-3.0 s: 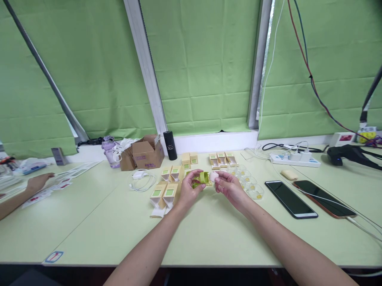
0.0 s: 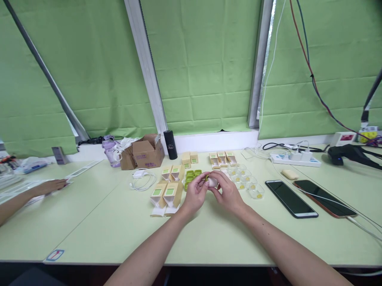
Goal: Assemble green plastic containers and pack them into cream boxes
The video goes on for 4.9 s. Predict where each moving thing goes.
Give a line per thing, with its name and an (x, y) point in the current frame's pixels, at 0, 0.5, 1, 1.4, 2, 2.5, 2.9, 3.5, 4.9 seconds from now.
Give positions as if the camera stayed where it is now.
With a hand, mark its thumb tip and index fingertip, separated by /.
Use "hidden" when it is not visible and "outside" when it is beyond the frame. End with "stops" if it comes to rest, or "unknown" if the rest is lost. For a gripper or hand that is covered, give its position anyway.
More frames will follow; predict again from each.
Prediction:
right hand: (211, 186)/(206, 176) (211, 185)/(205, 179) (213, 185)/(207, 180) (212, 185)/(206, 179) (214, 186)/(207, 179) (214, 186)/(208, 179) (213, 185)/(208, 180) (213, 185)/(208, 180) (213, 182)/(213, 172)

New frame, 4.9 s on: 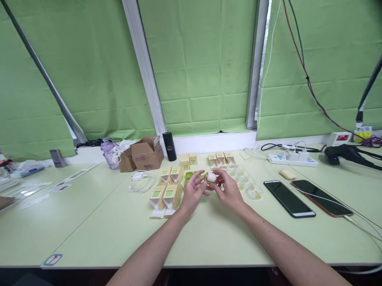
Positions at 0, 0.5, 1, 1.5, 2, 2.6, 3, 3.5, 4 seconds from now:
green plastic container: (210, 180) (209, 178) (208, 182) (207, 179) (199, 174) (196, 172) (195, 172) (193, 170) (191, 169)
pale pink rounded insert: (211, 176) (213, 174) (210, 174) (207, 175) (204, 175) (201, 174) (200, 173) (197, 172) (195, 171)
clear plastic cup with yellow dot: (254, 191) (254, 191) (254, 191) (254, 191) (252, 193) (250, 195) (212, 197) (211, 192) (211, 177)
left hand: (209, 181)/(205, 172) (202, 184)/(205, 172) (201, 185)/(211, 178) (207, 184)/(206, 174) (201, 174)/(201, 174) (195, 171)/(198, 176) (195, 172)/(198, 176) (192, 170)/(195, 175) (190, 170)/(193, 173)
right hand: (212, 183)/(212, 173) (214, 176)/(214, 173) (212, 176)/(211, 177) (215, 175)/(212, 182) (246, 184)/(242, 184) (258, 196)/(255, 201) (225, 200)/(218, 203) (211, 196)/(211, 186) (217, 175)/(211, 171)

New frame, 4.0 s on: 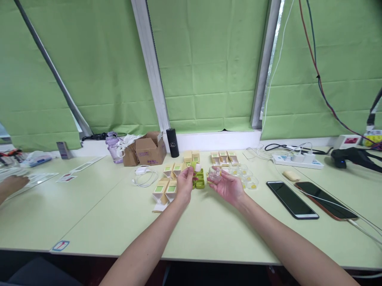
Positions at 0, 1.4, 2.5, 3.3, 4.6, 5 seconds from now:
green plastic container: (194, 166) (198, 168) (204, 171) (205, 175) (208, 176) (209, 176)
clear plastic cup with yellow dot: (214, 175) (213, 182) (209, 180) stops
left hand: (193, 166)/(196, 170) (198, 168)/(200, 172) (203, 171)/(203, 171) (207, 174)/(206, 171) (205, 175)/(204, 170) (210, 181)/(207, 171)
right hand: (220, 173)/(214, 169) (208, 189)/(209, 175) (213, 180)/(212, 174) (209, 184)/(211, 175) (209, 182)/(212, 171) (211, 180)/(213, 172)

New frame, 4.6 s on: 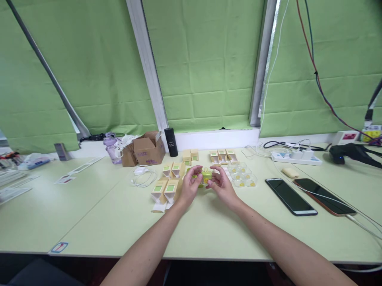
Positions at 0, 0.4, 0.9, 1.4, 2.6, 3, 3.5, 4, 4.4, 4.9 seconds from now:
green plastic container: (207, 175) (208, 175) (208, 173) (213, 172) (208, 176) (209, 177) (212, 186) (212, 190) stops
clear plastic cup with yellow dot: (207, 179) (208, 178) (209, 176) (213, 175) (210, 178) (210, 179) (212, 189) (212, 193) (213, 194) (212, 197)
left hand: (203, 174)/(203, 168) (208, 180)/(206, 170) (208, 179)/(205, 168) (206, 179)/(206, 171) (211, 183)/(205, 167) (211, 183)/(207, 171) (214, 195)/(214, 183) (215, 199)/(214, 188) (215, 199)/(213, 189) (208, 181)/(207, 182)
right hand: (207, 181)/(211, 169) (209, 178)/(211, 171) (213, 175)/(213, 169) (216, 173)/(215, 169) (208, 182)/(213, 168) (211, 181)/(214, 167) (223, 172)/(223, 166) (223, 174)/(220, 171) (224, 168)/(218, 167) (211, 164)/(216, 167)

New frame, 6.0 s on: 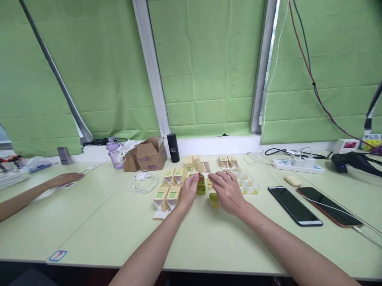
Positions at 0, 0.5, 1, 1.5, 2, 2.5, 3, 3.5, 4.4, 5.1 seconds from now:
cream box with green label: (202, 165) (199, 170) (198, 166) (209, 179) (213, 190) (212, 192) (203, 177) (205, 172) (210, 176) (211, 178)
right hand: (216, 186)/(206, 182) (212, 198)/(205, 200) (219, 182)/(214, 174) (220, 187)/(217, 173) (222, 189)/(216, 179) (222, 189)/(220, 176) (221, 188)/(220, 175) (220, 189)/(218, 175) (218, 188)/(216, 176) (217, 187)/(216, 175)

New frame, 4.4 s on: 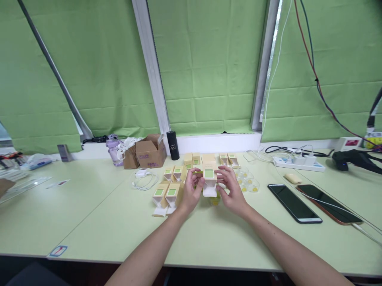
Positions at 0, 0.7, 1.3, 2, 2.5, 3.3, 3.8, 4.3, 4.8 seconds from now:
left hand: (204, 177)/(200, 172) (209, 184)/(207, 171) (209, 182)/(207, 172) (209, 183)/(207, 173) (212, 185)/(209, 171) (214, 189)/(210, 169) (211, 184)/(206, 171) stops

